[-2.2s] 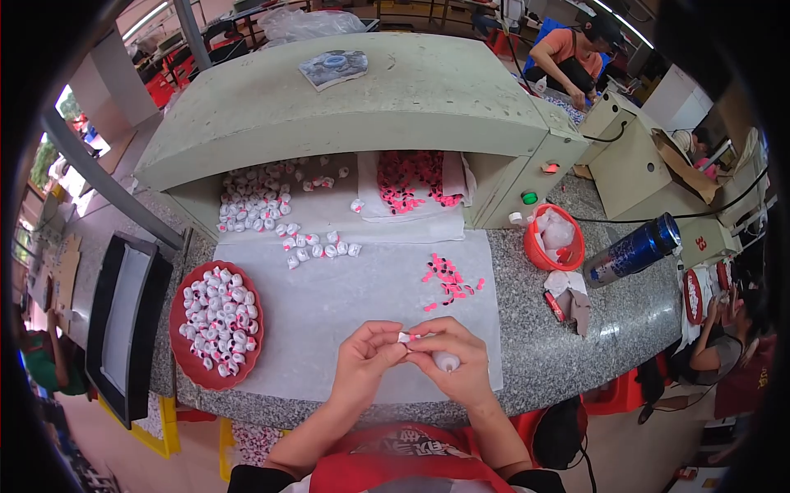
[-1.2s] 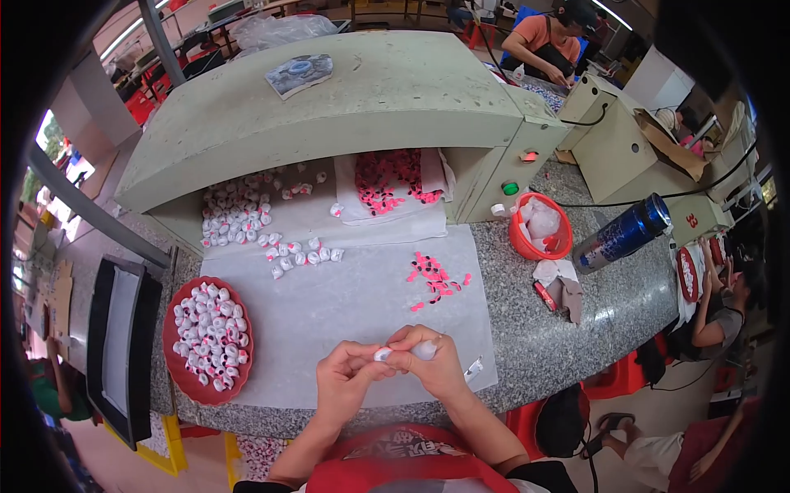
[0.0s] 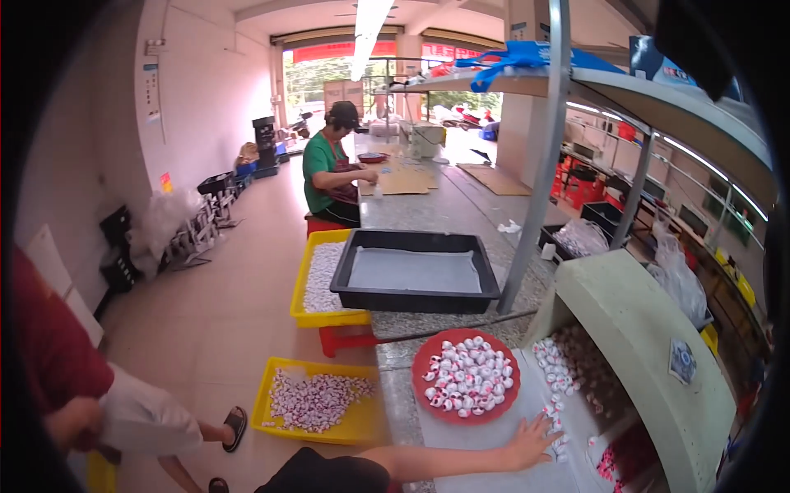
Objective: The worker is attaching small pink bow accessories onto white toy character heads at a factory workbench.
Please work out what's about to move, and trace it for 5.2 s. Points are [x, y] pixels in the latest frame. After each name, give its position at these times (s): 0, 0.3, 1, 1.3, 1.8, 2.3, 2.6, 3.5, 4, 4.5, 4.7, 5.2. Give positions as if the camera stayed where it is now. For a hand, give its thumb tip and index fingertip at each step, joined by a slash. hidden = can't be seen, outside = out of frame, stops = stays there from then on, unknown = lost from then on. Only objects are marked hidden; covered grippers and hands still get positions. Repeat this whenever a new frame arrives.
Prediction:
handful of white toy heads: [557, 441] [559, 416] [562, 412] [560, 423] [558, 419] [557, 427] [559, 426] hidden hidden hidden hidden hidden
left hand: [547, 455]/[563, 430] [568, 448]/[578, 420] [577, 449]/[587, 424] [568, 451]/[579, 437] [556, 443]/[565, 440] [553, 446]/[558, 442] [554, 448]/[561, 446] unknown

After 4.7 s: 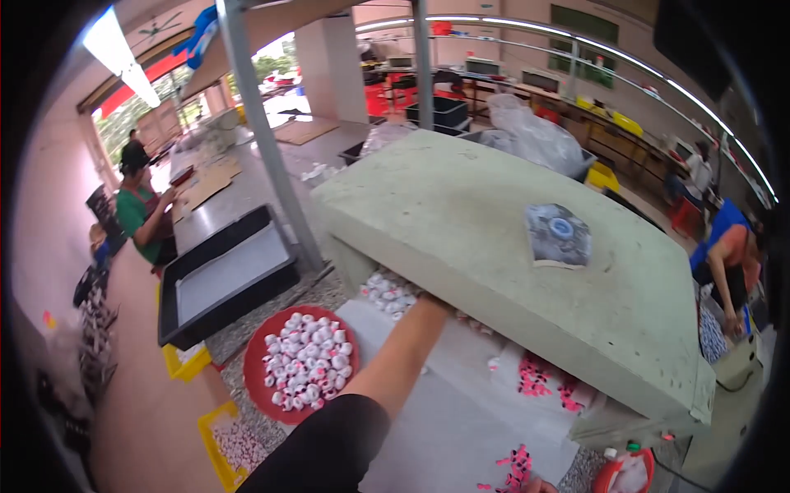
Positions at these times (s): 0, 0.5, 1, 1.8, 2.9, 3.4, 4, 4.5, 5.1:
small white glue bottle: outside outside [545, 490] [539, 488] hidden [538, 489] outside outside [555, 490]
handful of white toy heads: hidden hidden [445, 426] [435, 446] stops
right hand: [522, 477]/[532, 479] [529, 475]/[542, 478] [541, 469]/[542, 473] [537, 470]/[537, 475] [535, 472]/[542, 467] [535, 470]/[536, 476] [537, 475]/[538, 480] [565, 480]/[565, 485] [548, 482]/[553, 484]

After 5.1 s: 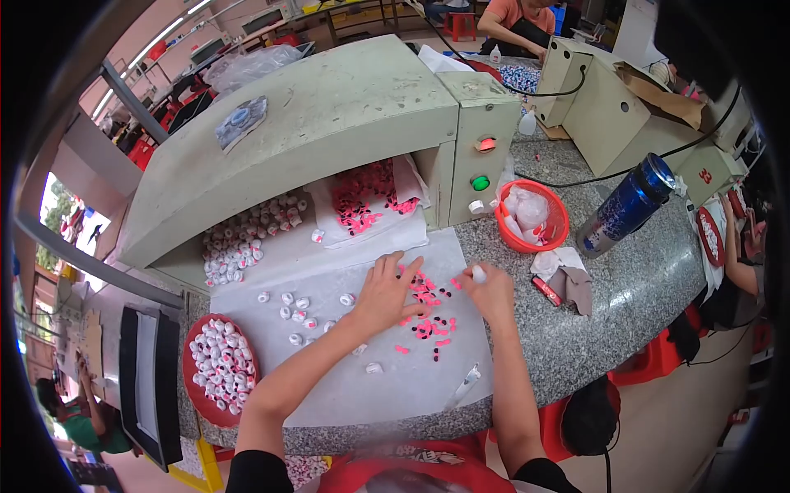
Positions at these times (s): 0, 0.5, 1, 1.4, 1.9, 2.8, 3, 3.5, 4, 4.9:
small white glue bottle: [479, 275] [497, 270] [492, 274] [427, 261] [427, 288] [378, 386] [368, 389] stops
white toy head: hidden hidden hidden hidden [297, 324] [317, 341] stops
handful of pink bows: [422, 290] [430, 294] [368, 188] hidden hidden hidden hidden hidden hidden hidden
left hand: [430, 301]/[421, 267] [435, 303]/[435, 286] [380, 163]/[374, 152] [365, 312]/[370, 289] [297, 333]/[295, 310] [322, 356]/[311, 326] [324, 356]/[308, 327] stops
right hand: [463, 274]/[472, 272] [476, 266]/[478, 264] [469, 267]/[471, 268] [418, 264]/[426, 257] [411, 300]/[417, 287] [367, 388]/[368, 364] [356, 388]/[358, 368] stops

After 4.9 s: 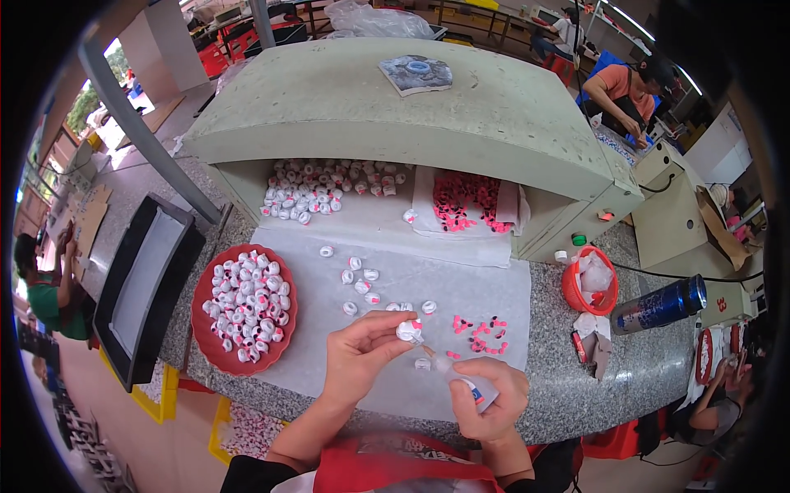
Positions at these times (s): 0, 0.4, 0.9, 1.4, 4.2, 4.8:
small white glue bottle: [469, 386] [467, 386] [488, 383] [542, 336] stops
red lighter: [579, 348] [579, 348] [579, 348] [579, 348] [571, 341] [561, 351]
right hand: [456, 383]/[463, 368] [453, 382]/[458, 368] [474, 379]/[481, 358] [537, 347]/[548, 334] [561, 341]/[571, 347] [552, 346]/[566, 338]

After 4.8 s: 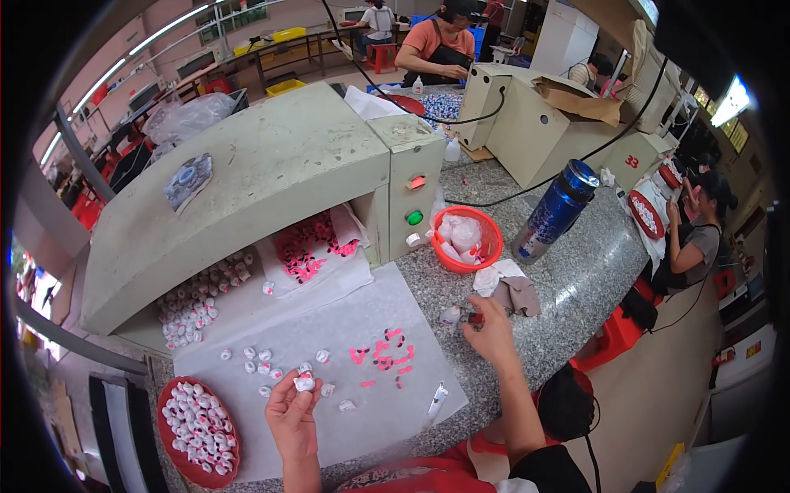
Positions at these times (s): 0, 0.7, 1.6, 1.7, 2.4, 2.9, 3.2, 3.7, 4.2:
small white glue bottle: [451, 314] [450, 351] [332, 437] stops
white toy head: [305, 382] [323, 389] [279, 396] [280, 397] [277, 399] [273, 401] [276, 402] [282, 399] [283, 400]
left hand: [305, 392]/[293, 370] [327, 403]/[313, 379] [285, 408]/[267, 388] [285, 408]/[267, 388] [281, 410]/[264, 389] [280, 411]/[261, 390] [282, 414]/[263, 390] [287, 411]/[268, 389] [292, 413]/[271, 392]
right hand: [465, 318]/[473, 303] [441, 362]/[447, 345] [337, 434]/[323, 414] [333, 435]/[322, 415] [323, 431]/[313, 416] [326, 430]/[317, 415] [328, 438]/[318, 421] [331, 433]/[320, 416] [326, 431]/[317, 416]

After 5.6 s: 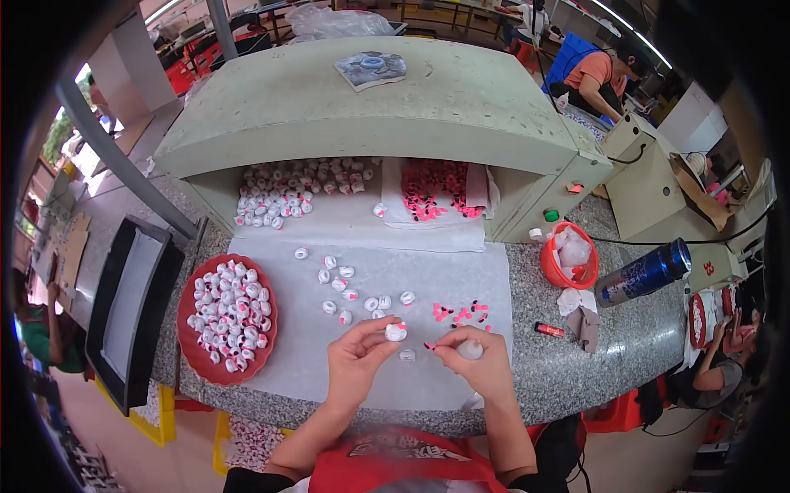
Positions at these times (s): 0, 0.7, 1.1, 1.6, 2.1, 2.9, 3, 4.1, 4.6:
small white glue bottle: [470, 350] [448, 357] [452, 356] [452, 356] [454, 345] [428, 341] [436, 338] [472, 366] [459, 354]
white toy head: [396, 332] [405, 345] [409, 344] [409, 338] [414, 348] [286, 321] [267, 316] hidden hidden
small pink bow: [430, 346] [413, 346] [416, 346] [410, 342] hidden hidden hidden hidden hidden
left hand: [393, 346]/[389, 320] [402, 356]/[405, 332] [403, 352]/[409, 331] [405, 352]/[405, 326] [409, 356]/[408, 337] [300, 331]/[296, 318] [276, 329]/[271, 314] [390, 343]/[386, 311] [398, 347]/[393, 319]
right hand: [437, 350]/[442, 346] [413, 352]/[418, 341] [419, 351]/[423, 339] [418, 351]/[421, 336] [420, 354]/[419, 339] [403, 337]/[406, 335] [408, 336]/[410, 333] [460, 365]/[468, 338] [444, 358]/[452, 336]

